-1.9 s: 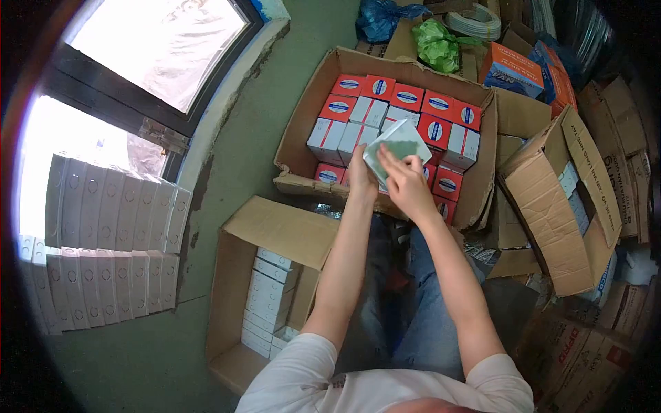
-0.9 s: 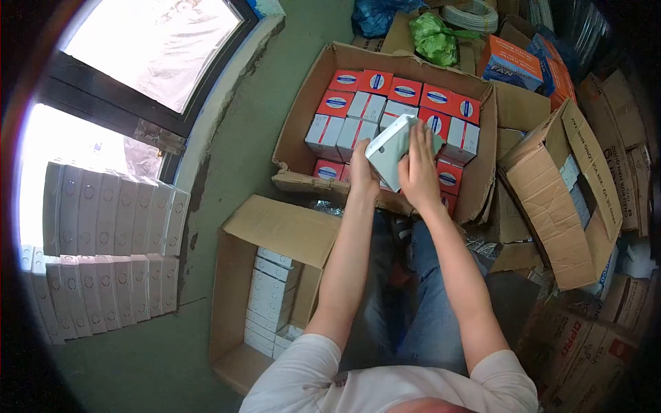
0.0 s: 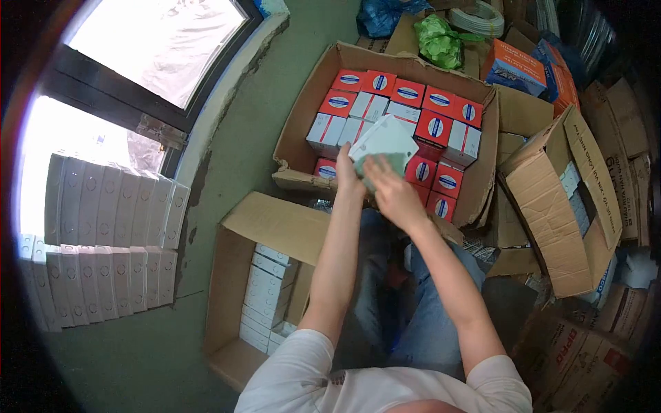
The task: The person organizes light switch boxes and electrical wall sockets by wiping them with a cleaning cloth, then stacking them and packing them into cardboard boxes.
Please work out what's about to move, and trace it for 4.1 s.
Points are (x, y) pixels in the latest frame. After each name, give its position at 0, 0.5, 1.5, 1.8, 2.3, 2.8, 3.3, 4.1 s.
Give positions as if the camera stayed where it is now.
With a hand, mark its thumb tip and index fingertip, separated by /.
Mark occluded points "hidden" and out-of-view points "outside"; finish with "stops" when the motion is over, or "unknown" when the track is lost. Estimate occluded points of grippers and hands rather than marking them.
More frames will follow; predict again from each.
white square plastic switch box: (384, 147) (385, 147) (398, 150) (401, 149) (400, 155) (397, 157) (412, 162) (395, 142)
green cleaning cloth: (382, 164) (388, 166) (434, 148) (441, 146) (443, 149) (418, 160) (393, 177) (425, 151)
left hand: (347, 143)/(362, 140) (348, 144)/(365, 141) (368, 149)/(382, 141) (369, 147)/(386, 141) (367, 146)/(385, 143) (364, 146)/(382, 144) (374, 147)/(388, 151) (364, 142)/(382, 133)
right hand: (381, 187)/(367, 165) (393, 189)/(371, 169) (431, 167)/(414, 144) (436, 164)/(423, 140) (436, 165)/(425, 137) (413, 179)/(393, 155) (401, 192)/(382, 175) (418, 173)/(405, 145)

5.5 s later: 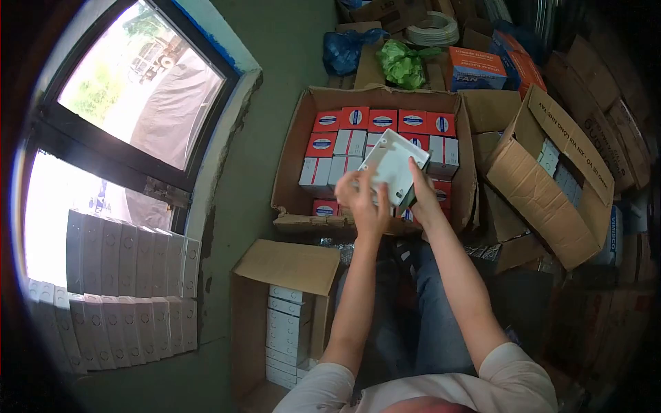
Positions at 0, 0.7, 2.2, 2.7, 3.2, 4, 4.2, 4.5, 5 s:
white square plastic switch box: (393, 167) (371, 162) (383, 169) (382, 161) (377, 156) (380, 175) (380, 175) (385, 171) (389, 180)
green cleaning cloth: (411, 194) (387, 175) (404, 190) (399, 185) (385, 171) (387, 184) (382, 189) (408, 190) (396, 192)
left hand: (386, 184)/(369, 166) (367, 178)/(347, 168) (353, 166)/(369, 169) (380, 173)/(375, 165) (341, 167)/(360, 158) (368, 176)/(361, 175) (370, 178)/(361, 178) (374, 173)/(365, 175) (389, 180)/(377, 165)
right hand: (412, 160)/(403, 160) (385, 191)/(387, 179) (377, 200)/(383, 193) (395, 172)/(392, 184) (368, 175)/(374, 172) (387, 201)/(391, 189) (378, 200)/(382, 193) (380, 188)/(378, 186) (397, 171)/(388, 174)

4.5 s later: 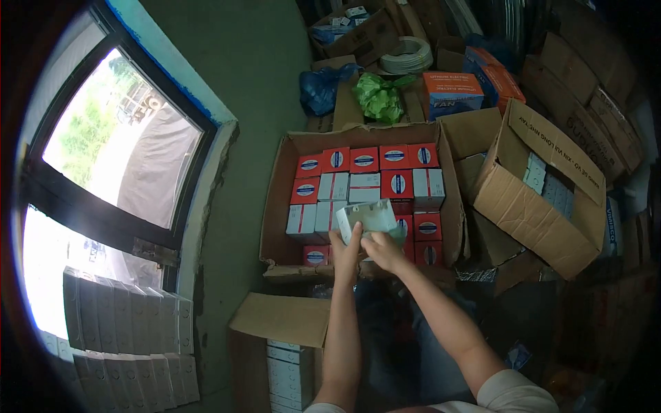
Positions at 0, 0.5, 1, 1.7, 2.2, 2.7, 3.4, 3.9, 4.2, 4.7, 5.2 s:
white square plastic switch box: (367, 220) (371, 229) (359, 223) (353, 227) (334, 238) (364, 259) (347, 252) (319, 247) (330, 253) (341, 249) (337, 250)
green cleaning cloth: (393, 235) (381, 238) (383, 225) (362, 231) (353, 240) (378, 261) (380, 267) (350, 235) (357, 221) (371, 228) (381, 216)
left hand: (355, 224)/(348, 225) (371, 229)/(358, 214) (358, 225)/(338, 213) (331, 230)/(331, 223) (321, 246)/(322, 239) (337, 263)/(346, 257) (317, 258)/(321, 246) (300, 259)/(296, 241) (315, 260)/(306, 244) (325, 251)/(318, 238) (336, 252)/(322, 238)
right hand: (364, 238)/(362, 235) (379, 217)/(371, 220) (390, 204)/(388, 208) (333, 230)/(331, 225) (345, 259)/(351, 235) (351, 276)/(361, 255) (349, 297)/(340, 276) (352, 238)/(346, 208) (365, 225)/(374, 205) (371, 228)/(374, 216) (371, 218)/(378, 214)

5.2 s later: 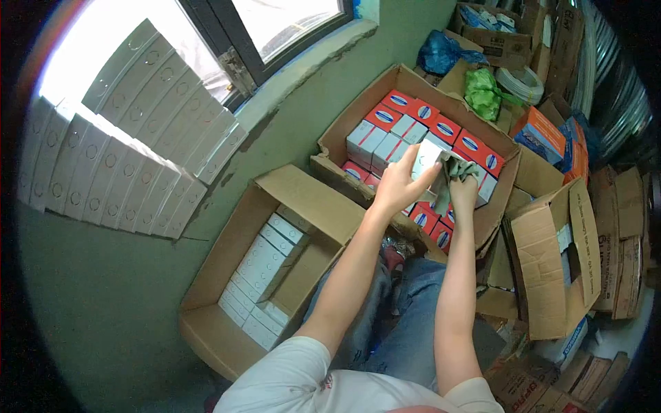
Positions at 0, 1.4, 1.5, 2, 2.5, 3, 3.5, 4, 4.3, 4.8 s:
white square plastic switch box: (432, 167) (448, 161) (447, 161) (450, 160) (456, 173) (442, 171) (436, 176) (442, 186) (441, 189) (433, 175)
green cleaning cloth: (459, 172) (455, 172) (454, 173) (462, 169) (470, 171) (503, 164) (445, 153) (456, 169) (456, 173) (445, 171)
left hand: (436, 167)/(423, 151) (444, 165)/(431, 143) (444, 164)/(430, 144) (442, 163)/(427, 143) (445, 166)/(431, 153) (433, 154)/(421, 154) (437, 159)/(424, 153) (450, 183)/(436, 166) (448, 177)/(432, 170) (439, 165)/(421, 166)
right hand: (452, 168)/(456, 170) (448, 175)/(443, 172) (448, 179)/(443, 173) (466, 176)/(470, 169) (481, 170)/(481, 160) (508, 168)/(503, 168) (458, 172)/(453, 149) (456, 182)/(464, 159) (461, 188)/(457, 157) (436, 190)/(454, 160)

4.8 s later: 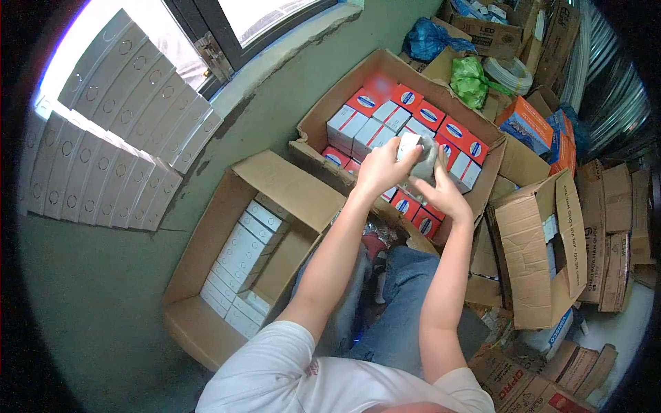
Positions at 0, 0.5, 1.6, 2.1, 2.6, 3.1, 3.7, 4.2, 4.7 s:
white square plastic switch box: (414, 161) (424, 168) (415, 175) (422, 170) (411, 163) (410, 156) hidden hidden hidden
green cleaning cloth: (427, 157) (438, 163) (428, 164) (433, 159) (423, 159) (428, 155) (428, 171) (429, 167) (431, 164)
left hand: (421, 151)/(402, 151) (431, 164)/(416, 158) (423, 164)/(410, 151) (428, 156)/(416, 153) (417, 151)/(398, 147) (407, 149)/(381, 124) unknown
right hand: (417, 176)/(436, 146) (436, 169)/(435, 149) (431, 168)/(426, 148) (429, 161)/(438, 151) (432, 167)/(430, 150) (425, 162)/(434, 146) (426, 166)/(426, 161) (429, 172)/(424, 164) (439, 161)/(430, 155)

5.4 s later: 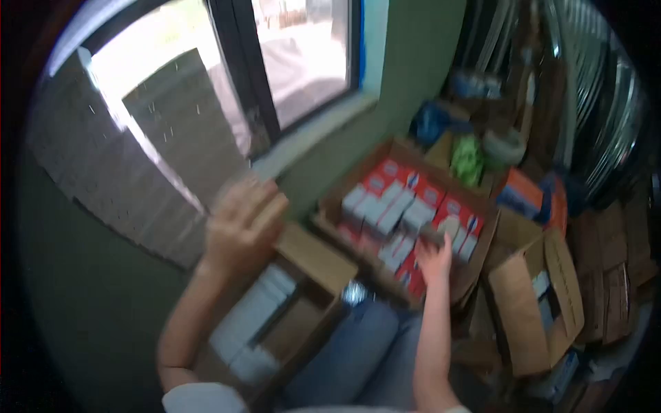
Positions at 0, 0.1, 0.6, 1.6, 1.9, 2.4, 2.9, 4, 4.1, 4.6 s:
green cleaning cloth: (441, 231) (429, 241) (427, 254) (420, 224) (426, 233) (423, 235) (423, 238) (418, 247) (430, 240) (429, 238)
white square plastic switch box: (260, 358) (260, 358) (265, 368) (390, 228) (412, 238) (420, 225) (418, 222) (417, 225) (421, 226) (413, 212)
left hand: (275, 224)/(277, 206) (293, 309)/(286, 307) (274, 372)/(265, 366) (391, 205)/(395, 201) (406, 207)/(417, 223) (408, 210)/(420, 222) (405, 207)/(421, 216) (393, 198)/(411, 208) (395, 199)/(413, 207) (376, 197)/(397, 196)
right hand: (446, 233)/(432, 233) (439, 241)/(430, 243) (435, 248)/(430, 243) (422, 227)/(425, 205) (423, 242)/(431, 226) (415, 242)/(420, 230) (417, 244)/(421, 232) (418, 253)/(418, 249) (427, 244)/(429, 240) (426, 242)/(428, 238)

